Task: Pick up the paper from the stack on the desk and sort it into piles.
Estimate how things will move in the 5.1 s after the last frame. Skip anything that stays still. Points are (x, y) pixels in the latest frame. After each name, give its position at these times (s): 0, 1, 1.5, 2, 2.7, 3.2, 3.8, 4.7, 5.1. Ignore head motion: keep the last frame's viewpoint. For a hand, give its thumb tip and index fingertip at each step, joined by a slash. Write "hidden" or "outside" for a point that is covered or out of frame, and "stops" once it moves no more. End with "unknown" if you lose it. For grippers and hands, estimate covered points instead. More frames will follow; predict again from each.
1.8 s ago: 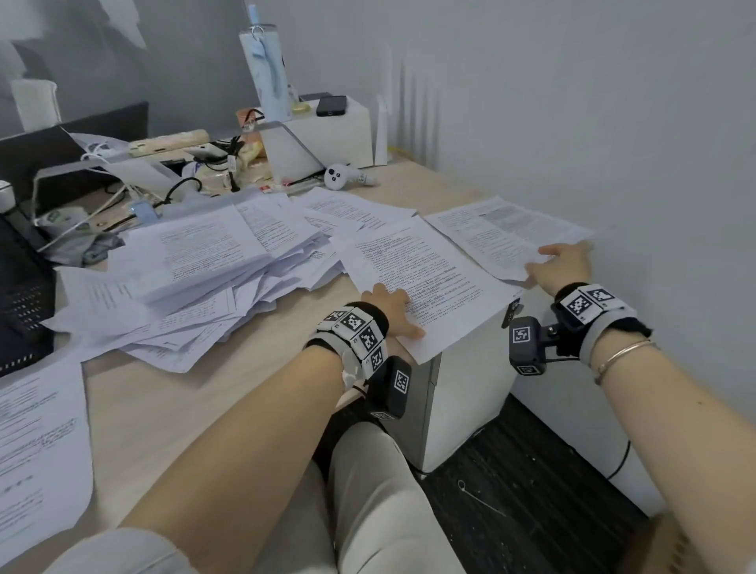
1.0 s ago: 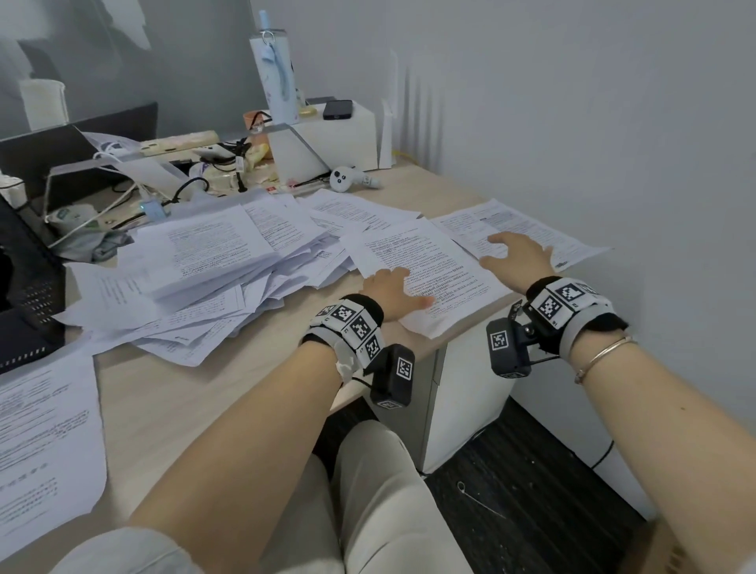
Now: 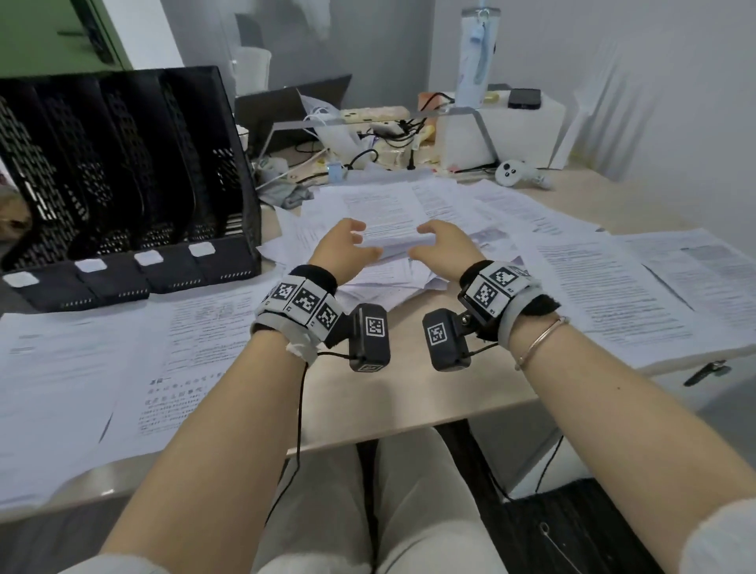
printed sheet with dense paragraphs: (378, 217) (364, 225) (376, 227) (326, 238) (206, 216) (60, 220) (227, 180) (402, 151) (526, 172)
left hand: (381, 246)/(363, 225) (334, 226)/(336, 234) (331, 279)/(341, 241) (269, 295)/(273, 256) (105, 325)/(122, 274) outside (189, 282)/(187, 229) (408, 216)/(437, 176) (474, 229)/(467, 196)
right hand: (412, 248)/(419, 225) (390, 253)/(394, 251) (431, 263)/(436, 248) (388, 271)/(392, 257) (279, 252)/(257, 241) (247, 270)/(222, 266) (320, 262)/(315, 216) (463, 241)/(441, 253) (583, 237)/(574, 212)

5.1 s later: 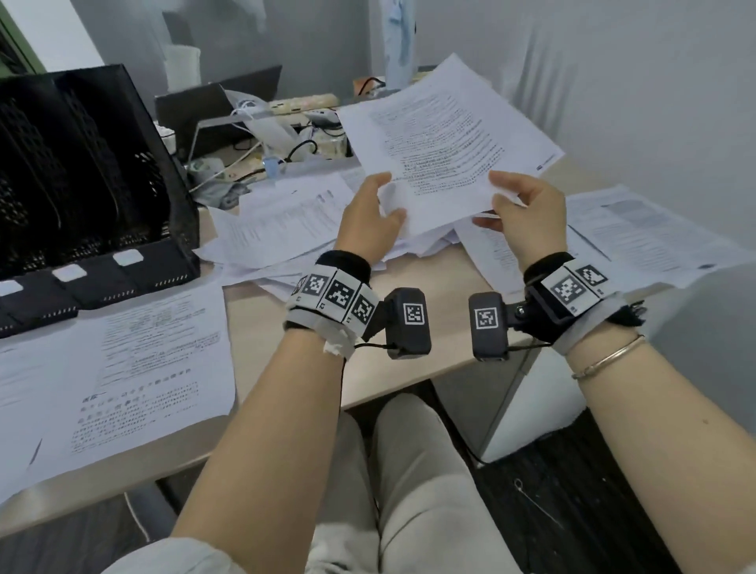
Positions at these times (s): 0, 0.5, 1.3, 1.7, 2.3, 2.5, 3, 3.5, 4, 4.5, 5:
printed sheet with dense paragraphs: (446, 144) (536, 186) (548, 253) stops
printed sheet with grey headings: (280, 219) (280, 219) (280, 219) (280, 219) (280, 219) (291, 219) (303, 228) (309, 160) (382, 164) (446, 157) (444, 184)
left hand: (397, 204)/(388, 172) (484, 226)/(486, 196) (510, 265)/(488, 260) (384, 233)/(388, 238) (235, 236)/(207, 232) (235, 247)/(222, 233) (244, 264)/(265, 257) (234, 239)/(254, 198) (313, 240)/(336, 220) (356, 237)/(339, 205) (359, 233)/(381, 219)
right hand: (499, 201)/(490, 178) (601, 226)/(597, 198) (587, 237)/(580, 217) (462, 230)/(453, 215) (326, 238)/(320, 231) (317, 248)/(312, 241) (318, 257)/(311, 249) (325, 224)/(330, 197) (410, 220)/(400, 193) (490, 239)/(459, 205) (499, 237)/(483, 205)

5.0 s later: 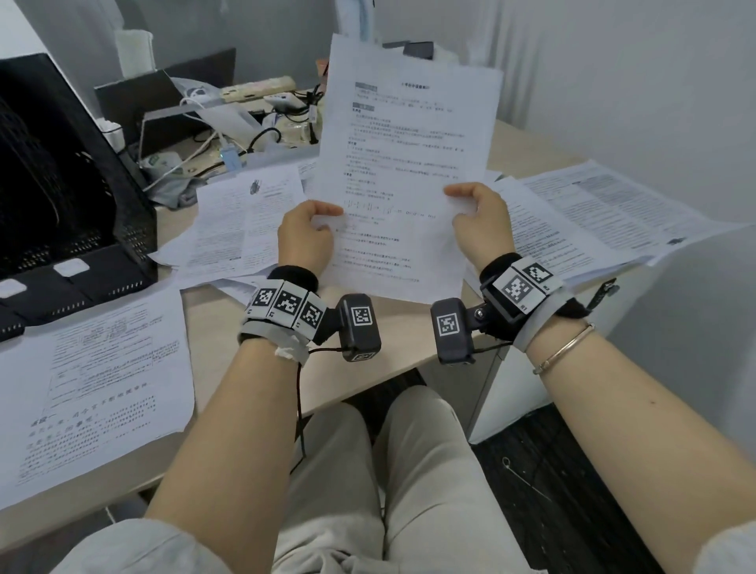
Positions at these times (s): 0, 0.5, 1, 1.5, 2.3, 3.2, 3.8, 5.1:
printed sheet with grey headings: (402, 172) (281, 145) (277, 189) (178, 208) outside outside outside outside
two-column sheet with ink scribble: (242, 221) (242, 221) (242, 221) (242, 221) (242, 221) (242, 221) (242, 221) (222, 220)
left hand: (316, 228)/(339, 212) (240, 238)/(240, 198) (226, 277)/(233, 231) (140, 313)/(136, 254) outside outside outside (161, 266)/(174, 279)
right hand: (462, 225)/(445, 191) (413, 213)/(416, 192) (374, 251)/(385, 219) (308, 248)/(305, 218) (77, 297)/(46, 270) outside outside (306, 223)/(304, 228)

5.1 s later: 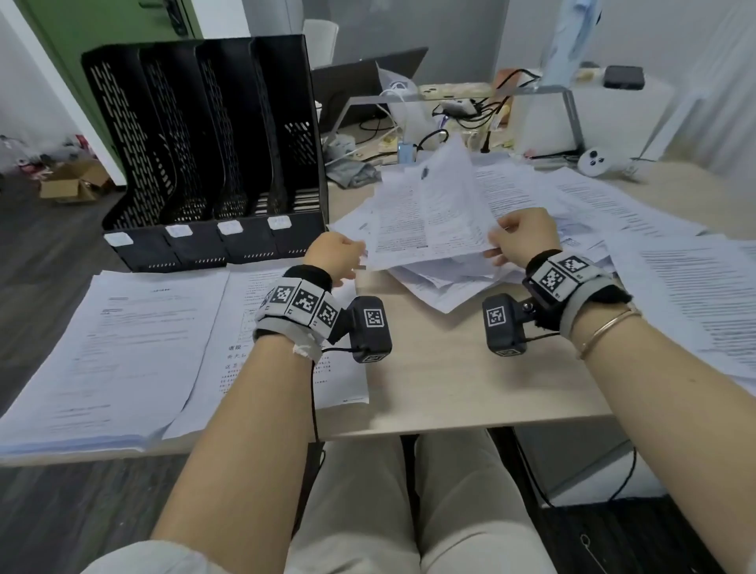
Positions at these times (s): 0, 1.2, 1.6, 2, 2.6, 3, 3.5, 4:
two-column sheet with ink scribble: (431, 213) (404, 132) (413, 184) (440, 109) (457, 146) (524, 120) (725, 130) outside
left hand: (361, 241)/(365, 256) (306, 122)/(326, 118) (344, 84)/(364, 45) (367, 173)/(337, 102) (377, 202)/(397, 168) (495, 186)/(510, 137) (673, 201)/(686, 140) outside
right hand: (495, 233)/(491, 238) (479, 132)/(470, 101) (473, 121)/(474, 140) (553, 133)/(548, 152) (573, 186)/(566, 189) (657, 198)/(648, 180) outside/(755, 239) outside

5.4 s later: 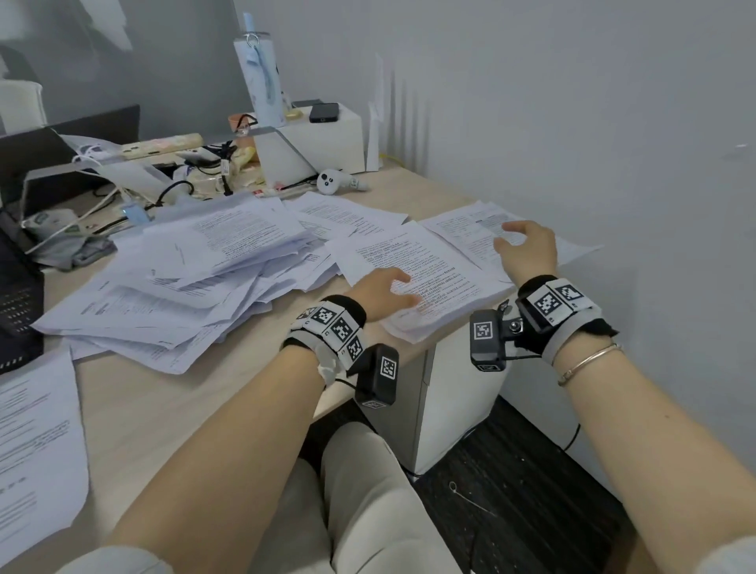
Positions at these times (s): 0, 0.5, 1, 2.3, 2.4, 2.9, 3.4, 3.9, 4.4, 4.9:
two-column sheet with ink scribble: (496, 234) (469, 241) stops
printed sheet with single text column: (230, 237) (230, 237) (220, 237) (199, 265) (168, 231) (132, 191) (155, 234) outside outside outside
left hand: (419, 297)/(407, 278) (295, 276)/(293, 276) (171, 277)/(177, 280) (121, 328)/(147, 292) (98, 323)/(116, 281) (57, 306)/(65, 261) (134, 328)/(142, 282) outside outside outside
right hand: (497, 237)/(500, 225) (334, 232)/(326, 230) (249, 257)/(256, 264) (241, 275)/(238, 273) (253, 270)/(243, 262) (259, 261)/(225, 246) (284, 272)/(250, 256) (186, 288)/(149, 276) (17, 344)/outside outside

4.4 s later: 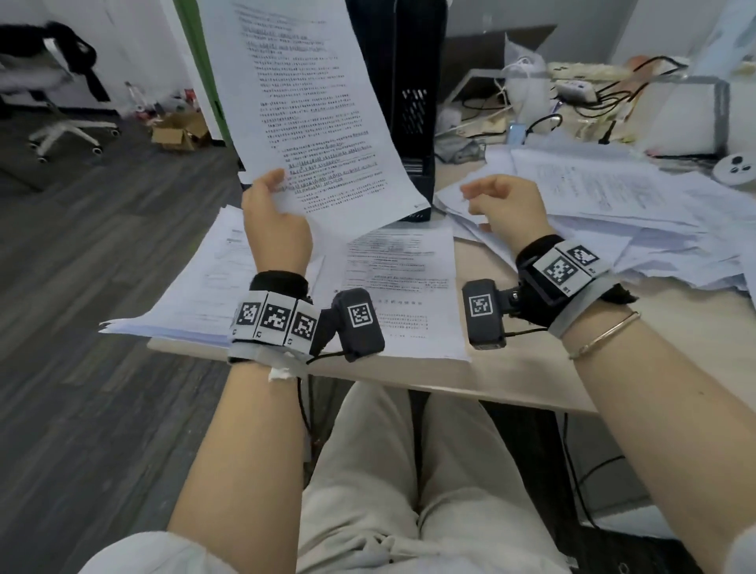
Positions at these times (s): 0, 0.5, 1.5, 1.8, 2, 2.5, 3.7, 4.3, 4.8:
printed sheet with single text column: (307, 107) (238, 119) (503, 165) (580, 146) (648, 165) outside outside stops
left hand: (278, 226)/(276, 176) (244, 228)/(233, 178) (457, 232)/(456, 192) (508, 215)/(497, 184) (568, 220)/(572, 181) outside outside (641, 232)/(636, 218) (523, 249)/(498, 202)
right hand: (475, 209)/(459, 193) (434, 203)/(420, 185) (595, 217)/(582, 190) (684, 215)/(669, 186) outside/(749, 205) outside outside (731, 242)/(737, 220) (575, 207)/(581, 194)

